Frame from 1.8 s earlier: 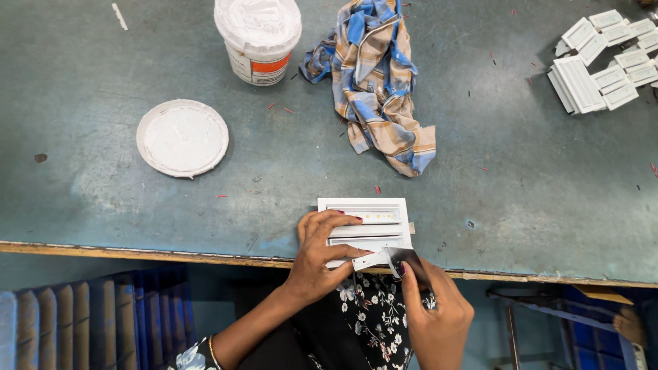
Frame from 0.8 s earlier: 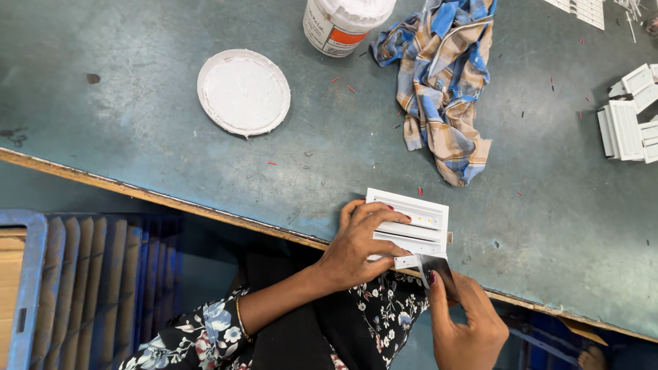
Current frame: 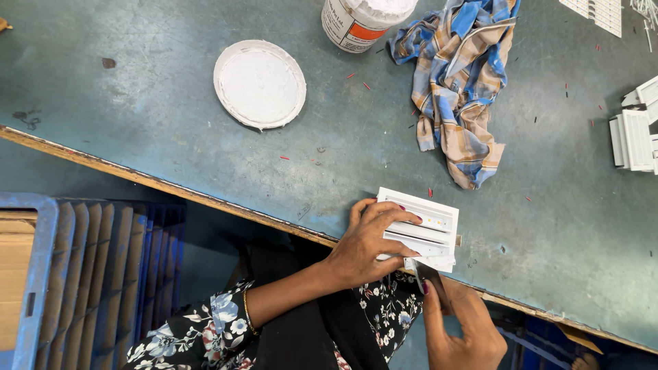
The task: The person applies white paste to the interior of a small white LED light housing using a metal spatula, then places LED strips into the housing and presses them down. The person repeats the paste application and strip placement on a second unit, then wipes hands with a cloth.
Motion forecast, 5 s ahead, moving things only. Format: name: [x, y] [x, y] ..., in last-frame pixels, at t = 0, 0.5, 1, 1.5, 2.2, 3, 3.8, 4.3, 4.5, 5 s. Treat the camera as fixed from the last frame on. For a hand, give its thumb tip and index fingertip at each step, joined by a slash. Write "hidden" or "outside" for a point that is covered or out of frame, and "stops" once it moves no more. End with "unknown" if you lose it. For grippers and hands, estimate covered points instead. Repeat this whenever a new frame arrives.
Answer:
metal spatula: [430, 281] [484, 292] [479, 281] [474, 280] [450, 279] [435, 276] [449, 280] [435, 296] [437, 303] [383, 144]
right hand: [428, 287]/[440, 268] [482, 295]/[490, 284] [479, 283]/[487, 283] [474, 280]/[482, 281] [451, 285]/[458, 275] [443, 290]/[452, 282] [457, 293]/[466, 282] [433, 309]/[439, 308] [434, 322]/[441, 318] [401, 166]/[413, 147]

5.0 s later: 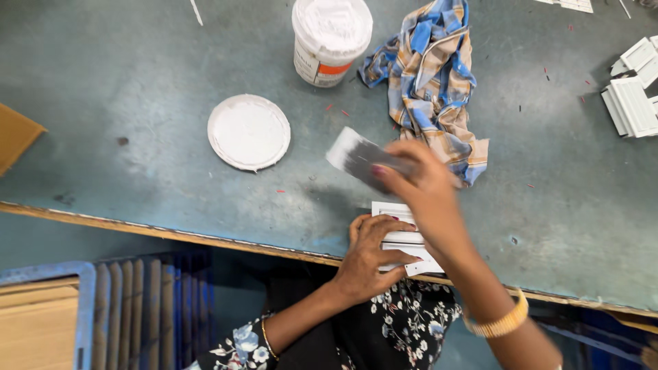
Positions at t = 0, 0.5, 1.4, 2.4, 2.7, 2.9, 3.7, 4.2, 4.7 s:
metal spatula: [366, 161] [281, 152] stops
left hand: [402, 272]/[414, 263] [401, 268]/[413, 258] [414, 278]/[422, 252] [408, 263]/[412, 245] [406, 266]/[409, 248] [407, 269]/[411, 254] [399, 269]/[402, 255] [399, 271]/[402, 259] [407, 267]/[411, 260]
right hand: [384, 178]/[391, 159] [332, 162]/[333, 131] [469, 274]/[461, 262] [469, 271]/[461, 266] [468, 265]/[459, 265] [464, 266]/[455, 263] [463, 263]/[458, 255] [464, 267]/[464, 260] [463, 268]/[461, 261]

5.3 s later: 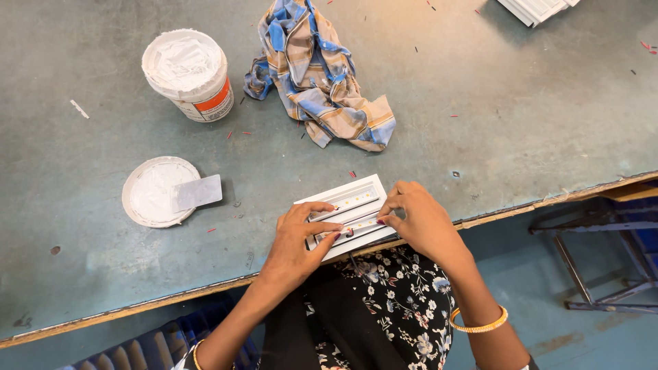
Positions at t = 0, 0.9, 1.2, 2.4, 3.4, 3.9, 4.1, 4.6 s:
white LED light housing: [344, 218] [344, 218] [344, 218] [344, 218] [356, 234] stops
white LED strip: [352, 228] [356, 227] [356, 227] [356, 227] [359, 245] stops
left hand: [337, 237]/[341, 229] [339, 240]/[346, 232] [340, 240]/[346, 232] [343, 240]/[348, 230] [346, 270]/[350, 250] [351, 279]/[360, 247] [349, 273]/[362, 246] [348, 274]/[360, 247]
right hand: [382, 220]/[383, 217] [418, 226]/[419, 200] [378, 142]/[377, 122] [352, 261]/[346, 277] [359, 268]/[352, 263] [365, 268]/[358, 265] stops

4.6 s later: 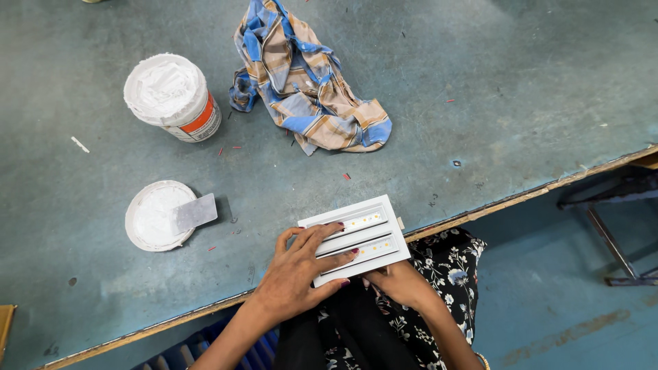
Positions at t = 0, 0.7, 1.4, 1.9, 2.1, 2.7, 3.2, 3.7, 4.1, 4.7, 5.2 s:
white LED light housing: [354, 239] [359, 240] [353, 237] [467, 139] [523, 98] outside outside outside outside outside hidden
white LED strip: [358, 253] [360, 252] [356, 247] [472, 145] [535, 102] hidden hidden hidden hidden hidden hidden
blue and beige plaid cloth: [301, 83] [301, 83] [301, 83] [301, 83] [301, 83] [301, 83] [340, 110] [373, 121] [361, 114] [353, 131] [363, 99]
left hand: [341, 287]/[352, 257] [330, 294]/[333, 258] [296, 244]/[299, 223] [300, 236]/[303, 221] [307, 227]/[312, 212] [325, 220]/[333, 208] [337, 159]/[304, 119] [366, 134]/[356, 136] [338, 103]/[361, 99] [356, 114]/[363, 117] [360, 119]/[326, 81]
right hand: [365, 272]/[363, 272] [379, 267]/[370, 272] [385, 240]/[367, 250] [496, 149]/[468, 146] [561, 93]/[535, 87] [345, 111]/[351, 46] [372, 147]/[365, 136] [411, 96]/[418, 120] [331, 112]/[330, 84] [329, 104]/[318, 119] [344, 87]/[328, 80]

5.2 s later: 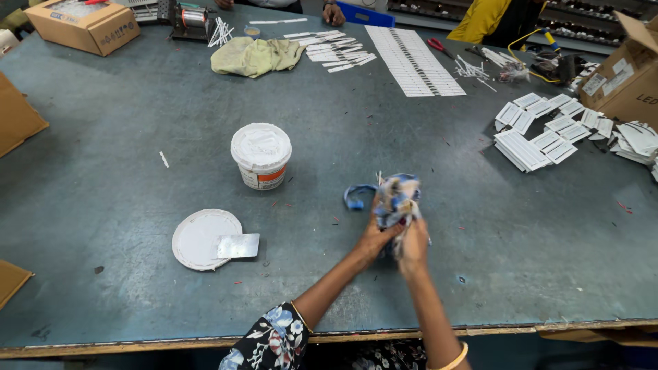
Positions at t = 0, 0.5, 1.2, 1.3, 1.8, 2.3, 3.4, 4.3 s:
blue and beige plaid cloth: [396, 206] [384, 214] [387, 237] [388, 237] [401, 222] [408, 239] [334, 221] [464, 258]
left hand: [408, 219]/[387, 185] [373, 192]/[382, 193] [397, 208]/[403, 211] [398, 207]/[405, 206] [410, 222]/[419, 211] [402, 206]/[405, 195] [354, 229]/[340, 201] [493, 275]/[485, 239]
right hand: [407, 193]/[395, 185] [360, 241]/[363, 211] [446, 246]/[383, 238] [454, 249]/[392, 237] [439, 233]/[394, 258] [378, 235]/[375, 288] [443, 305]/[433, 332] [470, 295]/[440, 305]

